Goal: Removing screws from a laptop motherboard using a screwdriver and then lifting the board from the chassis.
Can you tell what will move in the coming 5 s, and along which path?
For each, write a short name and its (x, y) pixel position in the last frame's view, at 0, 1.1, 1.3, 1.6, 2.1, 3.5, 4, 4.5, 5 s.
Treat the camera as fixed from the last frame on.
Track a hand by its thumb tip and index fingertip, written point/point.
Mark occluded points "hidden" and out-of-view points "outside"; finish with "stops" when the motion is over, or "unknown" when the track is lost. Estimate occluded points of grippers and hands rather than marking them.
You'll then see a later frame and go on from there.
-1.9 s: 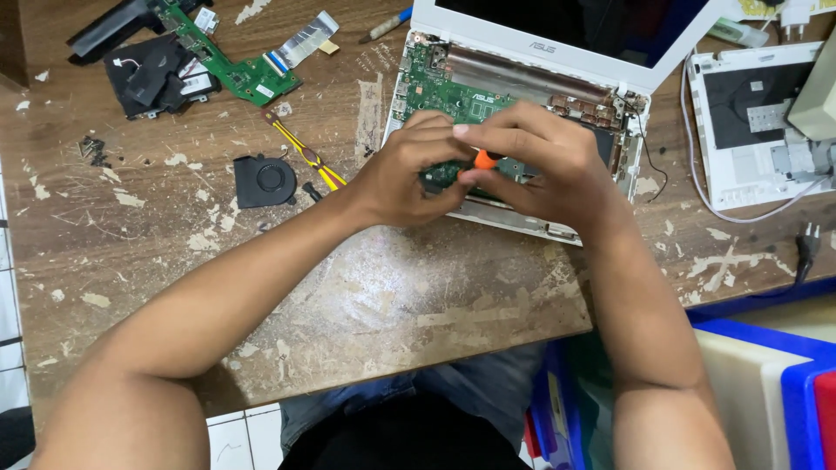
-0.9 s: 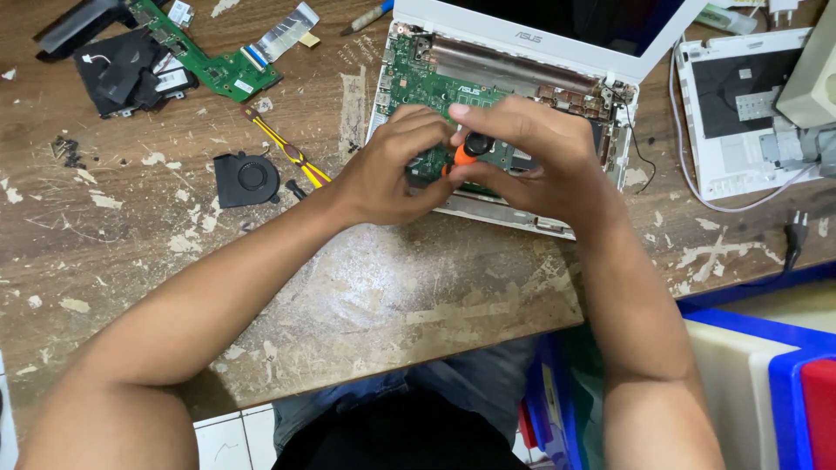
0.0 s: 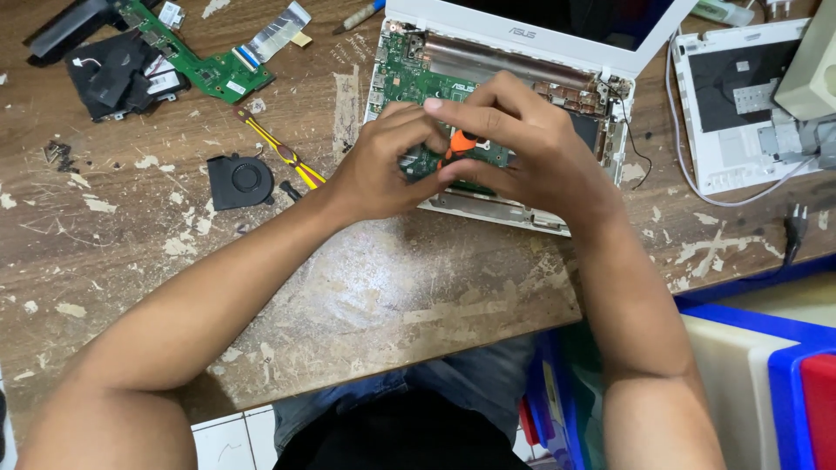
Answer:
orange and black screwdriver: (460, 142) (462, 137) (466, 137) (473, 129) (488, 113) (487, 109) (467, 120) (463, 123) (486, 113)
left hand: (456, 171)/(439, 159) (453, 170)/(442, 160) (462, 172)/(445, 161) (445, 154)/(451, 140) (435, 131)/(443, 140) (350, 131)/(330, 143) (354, 152)/(329, 154) (354, 152)/(329, 152) (349, 150)/(331, 143)
right hand: (443, 169)/(435, 105) (443, 167)/(434, 102) (445, 159)/(439, 96) (453, 145)/(458, 80) (478, 109)/(496, 44) (484, 107)/(524, 71) (461, 125)/(501, 97) (458, 130)/(493, 103) (481, 106)/(512, 71)

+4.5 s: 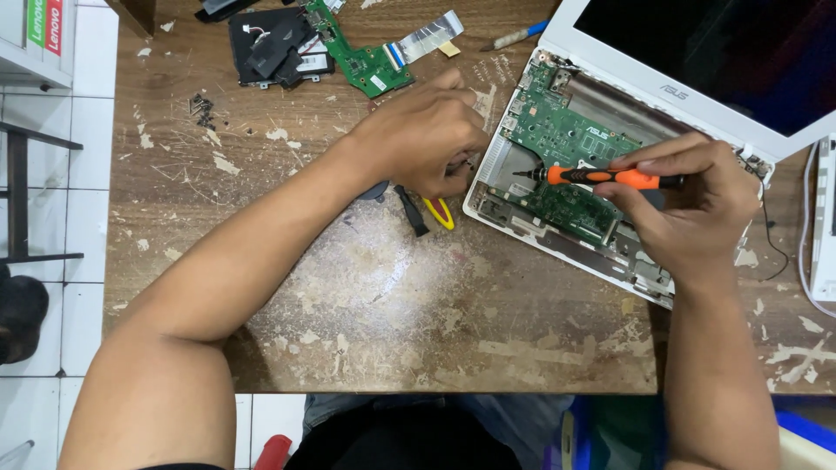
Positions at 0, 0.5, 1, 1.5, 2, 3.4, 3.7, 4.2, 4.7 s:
orange and black screwdriver: (605, 178) (640, 177) (655, 178) (648, 180) (650, 181) (670, 208) (666, 207) (666, 211) (656, 208)
left hand: (471, 174)/(448, 168) (466, 170)/(453, 160) (472, 181)/(459, 167) (462, 175)/(452, 167) (471, 183)/(473, 165) (529, 243)/(544, 214) (529, 243)/(544, 215) (526, 242)/(563, 210) (553, 248)/(584, 201)
right hand: (596, 183)/(646, 168) (638, 170)/(685, 144) (644, 172)/(691, 137) (636, 167)/(687, 136) (640, 172)/(690, 137) (642, 171)/(672, 196) (639, 170)/(664, 195) (635, 173)/(681, 209) (620, 180)/(674, 199)

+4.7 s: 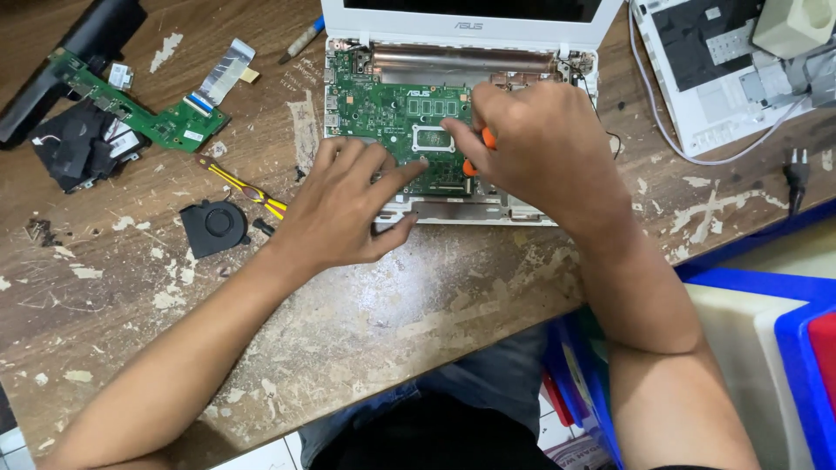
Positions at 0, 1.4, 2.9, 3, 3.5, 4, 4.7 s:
left hand: (417, 218)/(423, 163) (484, 174)/(478, 142) (489, 166)/(485, 78) (488, 165)/(494, 95) (484, 166)/(506, 126) (483, 174)/(511, 127) (488, 178)/(502, 128)
right hand: (445, 131)/(493, 129) (451, 144)/(483, 142) (488, 155)/(485, 140) (487, 151)/(485, 132) (466, 169)/(492, 138) (500, 184)/(489, 136) (486, 186)/(486, 145)

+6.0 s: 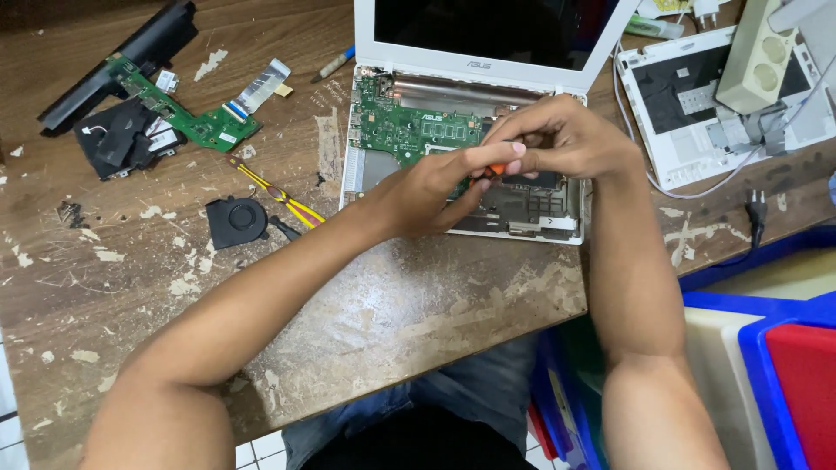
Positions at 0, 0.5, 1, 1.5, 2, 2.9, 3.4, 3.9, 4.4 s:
left hand: (489, 187)/(518, 152) (488, 190)/(520, 154) (490, 193)/(514, 153) (492, 195)/(514, 158) (494, 195)/(514, 153) (492, 190)/(518, 146) (490, 191)/(516, 150) (492, 189)/(511, 147) (494, 187)/(499, 135)
right hand: (502, 174)/(485, 161) (487, 185)/(485, 167) (482, 186)/(487, 162) (485, 194)/(485, 164) (498, 188)/(495, 155) (496, 181)/(507, 144) (492, 189)/(491, 151) (494, 180)/(500, 149) (494, 161)/(492, 139)

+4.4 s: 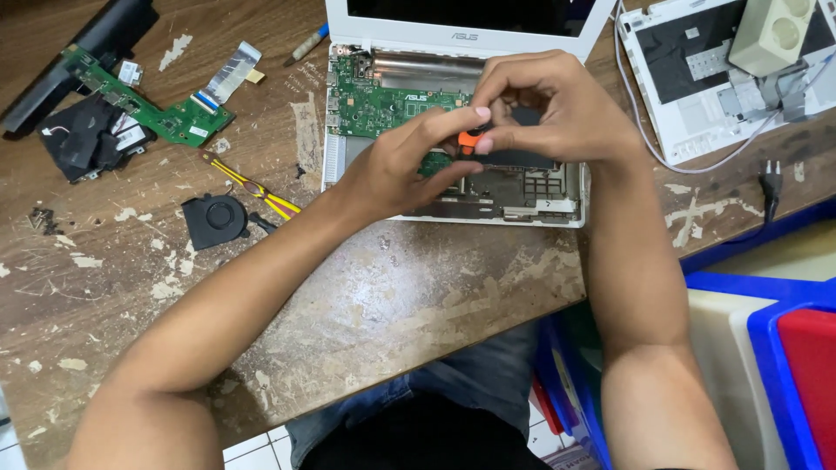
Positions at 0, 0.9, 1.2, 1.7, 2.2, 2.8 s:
orange and black screwdriver: (469, 138) (442, 97) (450, 87) (421, 110) (388, 136) (371, 162)
left hand: (480, 173)/(480, 117) (469, 122)/(403, 25) (452, 127)/(426, 41) (356, 187)/(344, 182) (303, 177)/(294, 165) (344, 201)/(334, 166)
right hand: (477, 146)/(474, 121) (439, 154)/(438, 95) (438, 129)/(442, 85) (399, 129)/(409, 104) (373, 151)/(373, 135) (349, 185)/(346, 162)

